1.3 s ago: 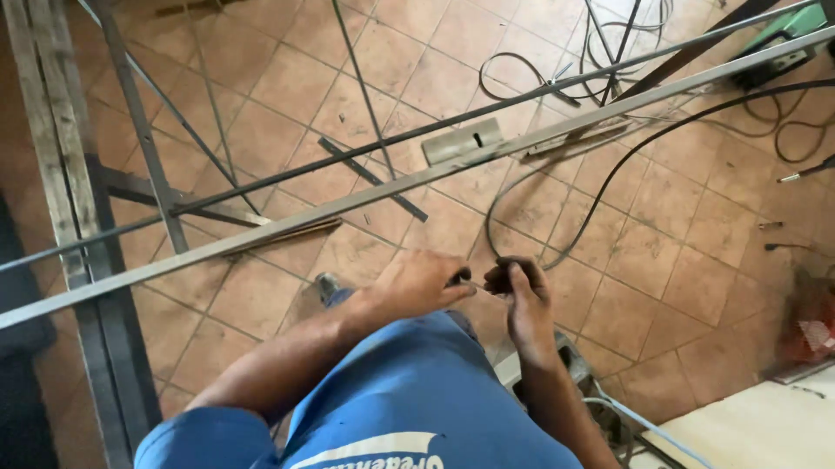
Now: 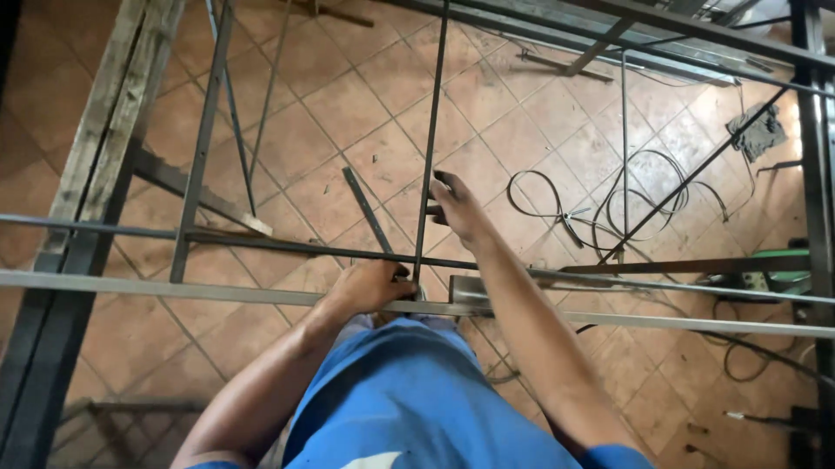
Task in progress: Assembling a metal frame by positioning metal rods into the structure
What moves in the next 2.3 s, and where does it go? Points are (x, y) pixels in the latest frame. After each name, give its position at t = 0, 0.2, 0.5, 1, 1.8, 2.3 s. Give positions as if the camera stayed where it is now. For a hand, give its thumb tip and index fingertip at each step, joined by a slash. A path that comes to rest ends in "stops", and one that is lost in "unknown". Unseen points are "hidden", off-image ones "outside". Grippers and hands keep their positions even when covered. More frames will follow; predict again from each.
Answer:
thin dark metal rod: (432, 137) (432, 136) (431, 138) (433, 138) (433, 139) (434, 160)
black welding torch with cable: (399, 272) (409, 274) (415, 278) (424, 279) stops
left hand: (418, 283)/(409, 277) (422, 291)/(412, 281) (430, 294)/(409, 283) (442, 294)/(423, 280) stops
right hand: (432, 181)/(435, 175) (416, 168)/(415, 171) (419, 175)/(416, 175) (425, 176)/(423, 174) stops

